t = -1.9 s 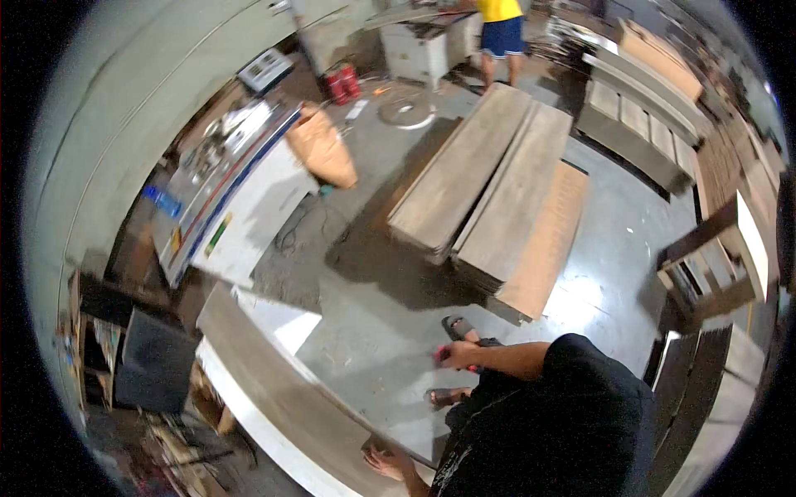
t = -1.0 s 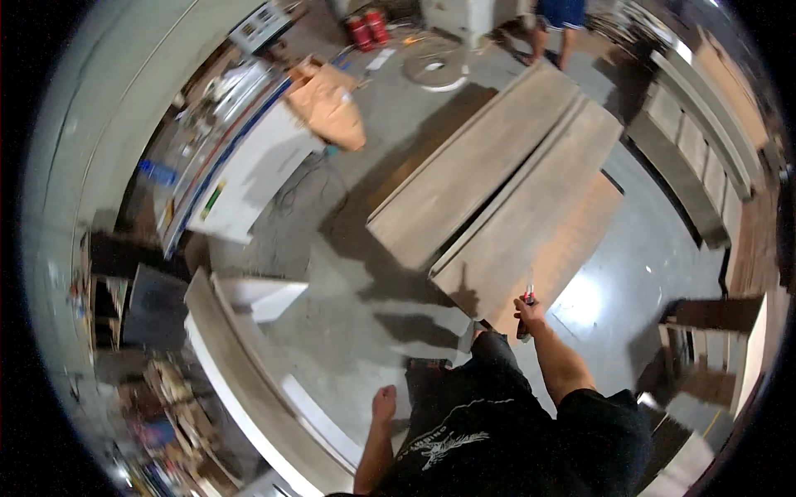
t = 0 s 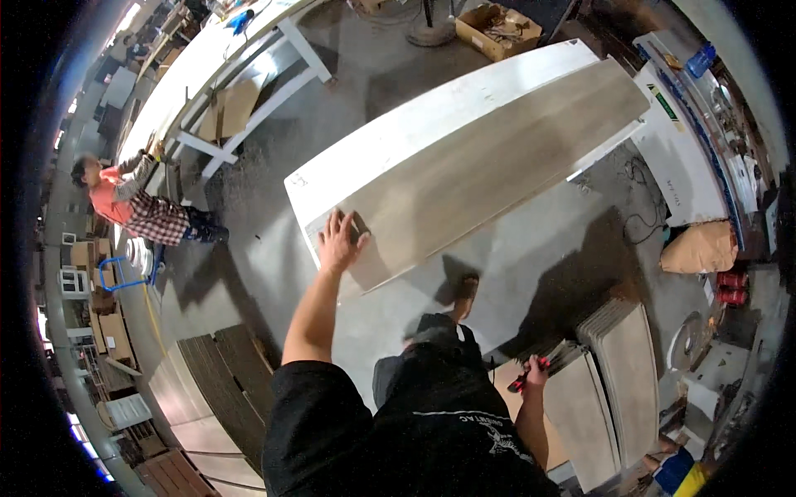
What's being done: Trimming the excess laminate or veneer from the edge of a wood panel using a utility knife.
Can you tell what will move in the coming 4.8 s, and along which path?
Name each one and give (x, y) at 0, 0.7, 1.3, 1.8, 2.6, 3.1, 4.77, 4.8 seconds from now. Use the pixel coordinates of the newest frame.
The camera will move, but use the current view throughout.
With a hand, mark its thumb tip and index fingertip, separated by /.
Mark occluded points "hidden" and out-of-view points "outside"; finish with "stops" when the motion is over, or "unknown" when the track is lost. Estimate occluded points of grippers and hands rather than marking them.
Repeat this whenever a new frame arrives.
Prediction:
red and black utility knife: (530, 372) (433, 366) (389, 311) (383, 315) (362, 385) (331, 347) (352, 345) (352, 345)
long grey-brown laminated wood panel: (479, 174) (400, 236) (406, 206) (405, 220) (403, 222) (387, 235) stops
left hand: (368, 236)/(349, 211) (361, 240)/(351, 206) (344, 259)/(346, 227) (343, 265)/(346, 229) (349, 329)/(363, 305) (347, 273)/(357, 252) (346, 257)/(354, 235) (346, 257)/(353, 235)
right hand: (533, 354)/(532, 356) (429, 353)/(434, 349) (378, 298)/(386, 303) (372, 300)/(378, 306) (374, 379)/(374, 378) (327, 349)/(335, 344) (350, 349)/(359, 347) (349, 349)/(358, 346)

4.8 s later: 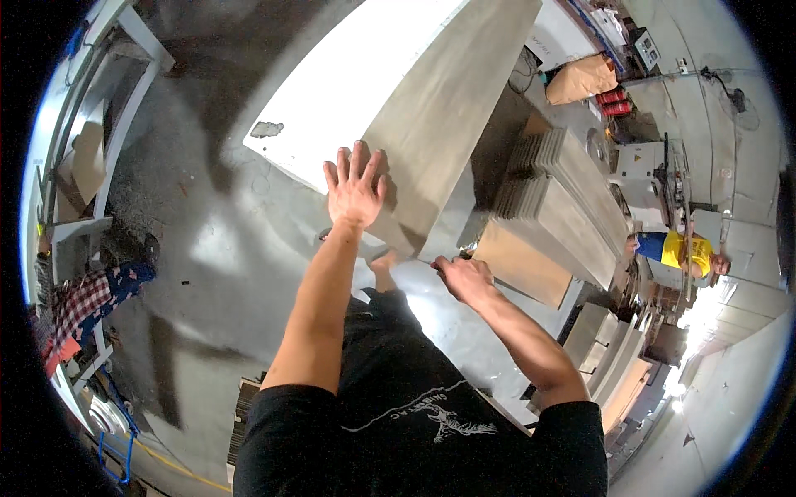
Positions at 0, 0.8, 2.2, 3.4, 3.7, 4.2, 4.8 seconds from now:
red and black utility knife: (438, 265) (446, 261) (427, 288) (413, 275) (413, 275) (449, 207) (474, 161)
long grey-brown laminated wood panel: (443, 112) (444, 116) (459, 110) (442, 107) (431, 125) (434, 117) (446, 104)
left hand: (381, 177)/(377, 149) (387, 175)/(383, 146) (390, 222)/(403, 193) (384, 156)/(373, 127) (387, 166)/(382, 133) (387, 170)/(385, 135) (385, 175)/(383, 142)
right hand: (440, 269)/(441, 262) (446, 268)/(448, 260) (420, 282)/(418, 279) (412, 275)/(419, 270) (407, 276)/(421, 270) (447, 204)/(452, 204) (472, 156)/(475, 160)

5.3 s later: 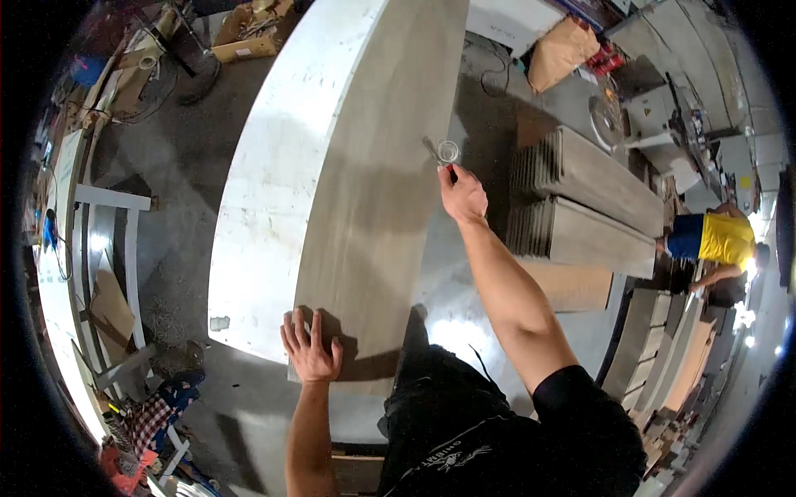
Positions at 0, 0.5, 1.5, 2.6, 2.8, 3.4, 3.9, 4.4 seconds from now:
red and black utility knife: (450, 173) (467, 72) (469, 17) outside outside (488, 14) outside outside
long grey-brown laminated wood panel: (379, 186) (386, 137) (393, 70) (407, 39) (412, 35) (425, 27) (423, 20) (420, 18)
left hand: (334, 339)/(316, 311) (327, 344)/(310, 322) (386, 50)/(359, 49) (410, 14)/(382, 10) (414, 9)/(385, 7) (411, 4)/(394, 5) outside outside
right hand: (442, 167)/(451, 164) (461, 64)/(467, 69) (466, 11)/(467, 17) outside outside (467, 7)/(473, 16) outside outside

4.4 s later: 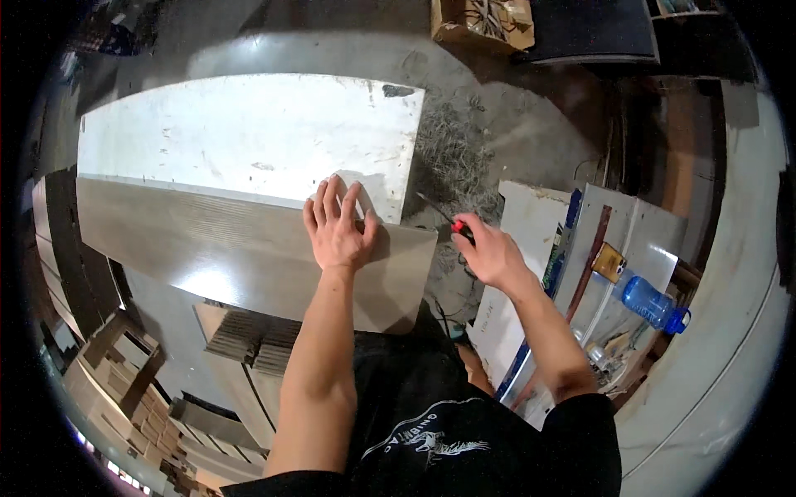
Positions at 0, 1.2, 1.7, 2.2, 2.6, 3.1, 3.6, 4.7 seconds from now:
red and black utility knife: (461, 229) (459, 240) (458, 240) (479, 231) (460, 264) (439, 291) (452, 249) (447, 199)
long grey-brown laminated wood panel: (243, 252) (236, 248) (236, 250) (236, 252) (253, 252) (274, 255) (309, 263) (307, 265)
left hand: (368, 212)/(356, 184) (371, 216)/(358, 187) (371, 216)/(359, 185) (369, 217)/(358, 188) (361, 213)/(350, 183) (363, 206)/(352, 178) (358, 198)/(346, 171) (350, 199)/(338, 171)
right hand: (458, 235)/(459, 218) (462, 248)/(470, 237) (461, 250)/(470, 239) (473, 238)/(479, 233) (460, 236)/(447, 238) (445, 280)/(436, 273) (432, 241)/(441, 245) (435, 199)/(446, 201)

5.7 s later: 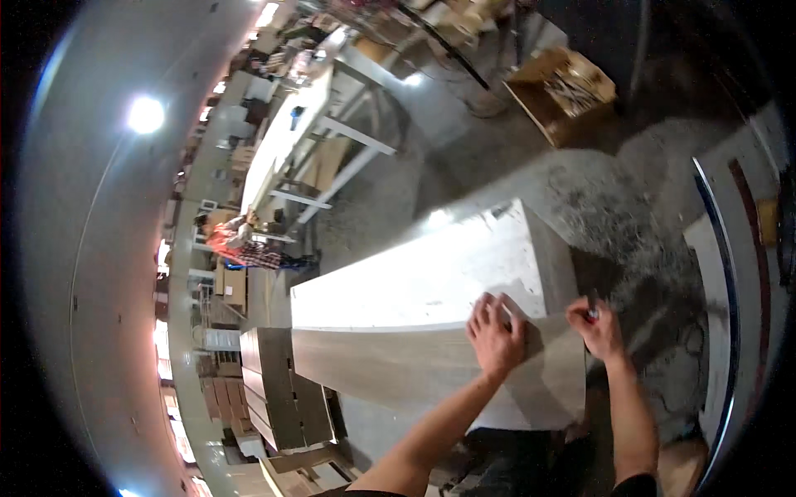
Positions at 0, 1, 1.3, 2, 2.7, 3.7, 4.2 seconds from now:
red and black utility knife: (593, 312) (629, 300) (631, 371) (633, 398) (566, 450) (464, 442) (423, 432)
long grey-brown laminated wood panel: (429, 369) (466, 369) (472, 374) (479, 371) (471, 381) (462, 365) (422, 361)
left hand: (515, 313)/(498, 293) (510, 307)/(496, 288) (508, 309)/(494, 290) (508, 302)/(494, 283) (533, 314)/(536, 290) (472, 354)/(485, 335) (377, 366)/(388, 357)
right hand: (569, 315)/(572, 308) (590, 316)/(575, 306) (585, 400)/(576, 393) (584, 420)/(574, 412) (545, 435)/(545, 423) (526, 427)/(532, 421) (413, 410)/(413, 399)

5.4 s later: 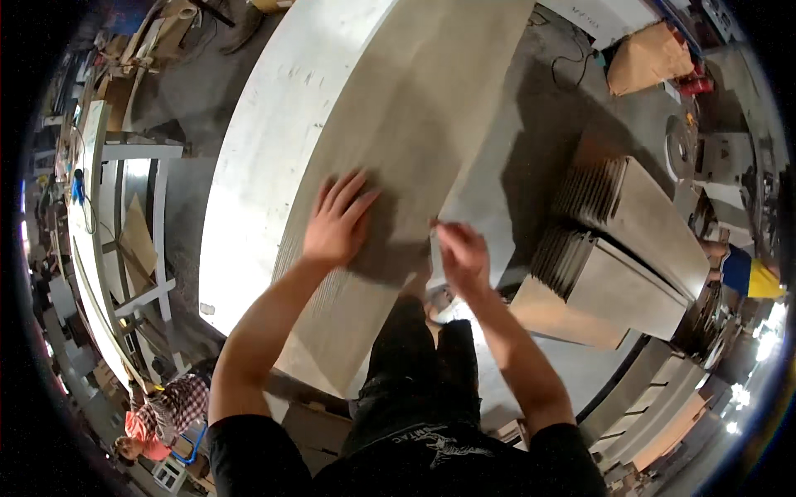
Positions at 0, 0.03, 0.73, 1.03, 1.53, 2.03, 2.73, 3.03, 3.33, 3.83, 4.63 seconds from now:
red and black utility knife: hidden hidden (390, 391) (385, 417) (400, 377) (413, 421) (474, 393) (501, 339) (529, 269) (571, 126) outside
long grey-brown laminated wood panel: (392, 174) (382, 179) (336, 275) (336, 296) (332, 308) (341, 272) (369, 180) (390, 147) (402, 108) (399, 101) (358, 39)
left hand: (359, 208)/(366, 181) (343, 242)/(350, 216) (310, 317)/(310, 293) (313, 320)/(312, 296) (310, 315)/(305, 296) (304, 313)/(303, 294) (357, 359)/(363, 337) (396, 288)/(398, 250) (429, 192)/(411, 145) (464, 108)/(451, 68) (387, 16)/outside
right hand: (440, 241)/(430, 226) (446, 229)/(436, 213) (356, 388)/(345, 383) (359, 417)/(349, 412) (369, 371)/(364, 365) (404, 408)/(409, 397) (470, 386)/(471, 370) (500, 333)/(501, 324) (523, 274)/(523, 259) (558, 133)/(559, 125) outside

